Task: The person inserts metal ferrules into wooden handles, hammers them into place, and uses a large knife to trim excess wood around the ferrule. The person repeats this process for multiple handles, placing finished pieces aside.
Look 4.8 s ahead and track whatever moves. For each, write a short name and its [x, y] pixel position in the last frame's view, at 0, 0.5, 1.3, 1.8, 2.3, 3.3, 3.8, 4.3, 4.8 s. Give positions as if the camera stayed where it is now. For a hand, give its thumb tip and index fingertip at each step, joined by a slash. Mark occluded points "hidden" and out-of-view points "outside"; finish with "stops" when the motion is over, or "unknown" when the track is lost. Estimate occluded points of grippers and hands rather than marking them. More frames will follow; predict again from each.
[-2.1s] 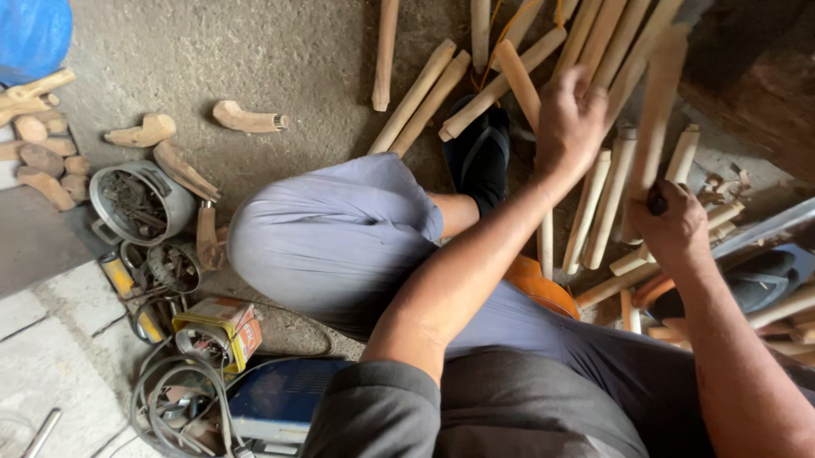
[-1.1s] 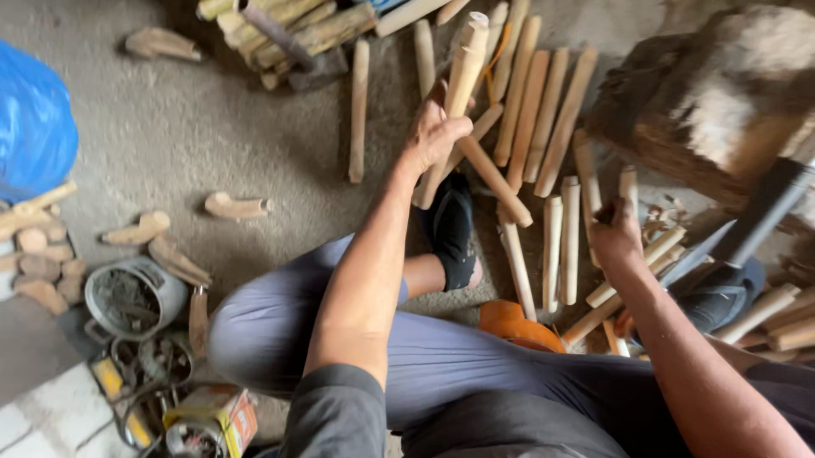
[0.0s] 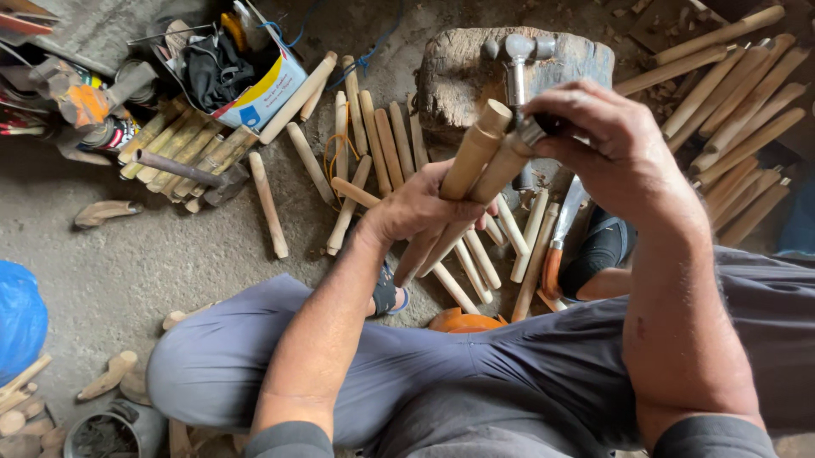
metal ferrule: [531, 130] [501, 155] [464, 231] [473, 244] [448, 215] [512, 198] [453, 229] [447, 238] [451, 236]
pair of wooden handles: [456, 191] [342, 155] [290, 197] stops
pale wooden handle: [299, 97] hidden hidden [299, 104] [330, 104] [348, 168] [267, 203] [280, 196] [272, 200]
left hand: [483, 214]/[495, 187] [363, 163]/[350, 169] [296, 179]/[271, 175] [319, 107]/[308, 89] [348, 110]/[338, 93] [368, 155]/[362, 130] [275, 171]/[250, 157] [288, 177]/[261, 152] [380, 162]/[395, 139]
right hand: [542, 144]/[533, 104] [509, 171]/[518, 156] [463, 244]/[464, 227] [466, 254]/[469, 236] [448, 229]/[444, 203] [507, 216]/[512, 183] [453, 244]/[450, 217] [446, 250]/[446, 229] [449, 248]/[449, 228]

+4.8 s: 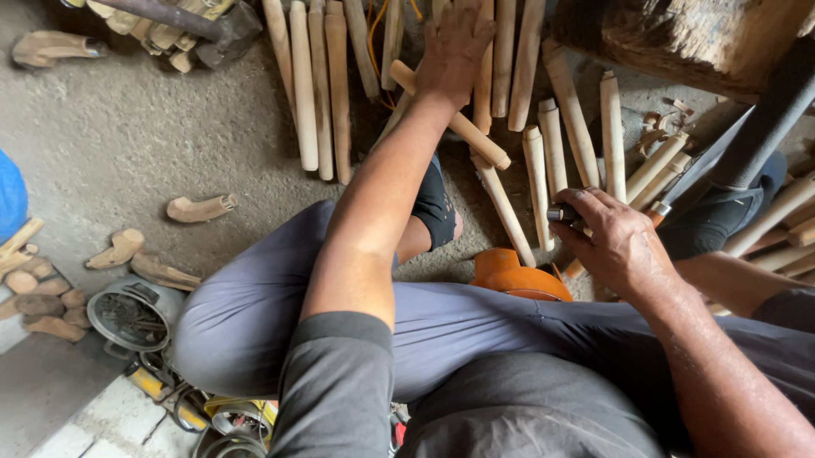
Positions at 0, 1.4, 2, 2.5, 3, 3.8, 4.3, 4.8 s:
metal ferrule: [562, 214] [678, 196] [679, 229] [693, 237] [755, 227] [736, 197] [726, 238] [701, 310]
reddish-tan wooden handle: [484, 64] [583, 220] [569, 256] [567, 265] [662, 343] [635, 371] [614, 362] [578, 341]
left hand: [460, 57]/[490, 23] [512, 207]/[506, 179] [507, 222]/[516, 201] [517, 222]/[538, 200] [621, 303]/[619, 234] [625, 240]/[650, 249] [649, 290]/[646, 252] [611, 324]/[613, 286]
right hand: [555, 230]/[561, 200] [656, 221]/[699, 176] [649, 244]/[685, 202] [660, 248]/[699, 207] [779, 279]/[777, 190] [758, 219]/[727, 179] [770, 263]/[731, 206] [686, 335]/[716, 276]

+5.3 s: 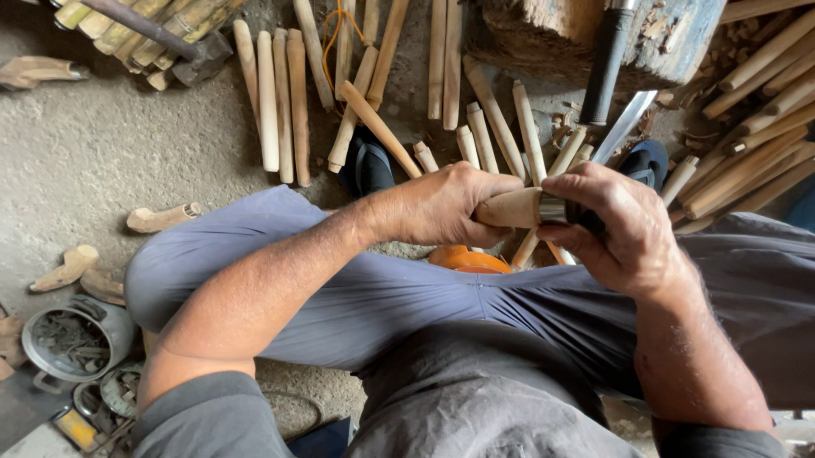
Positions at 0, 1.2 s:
reddish-tan wooden handle: [478, 210] [402, 120]
left hand: [500, 241]/[504, 217] [380, 53]/[384, 70]
right hand: [537, 235]/[552, 179] [499, 184]/[499, 174]

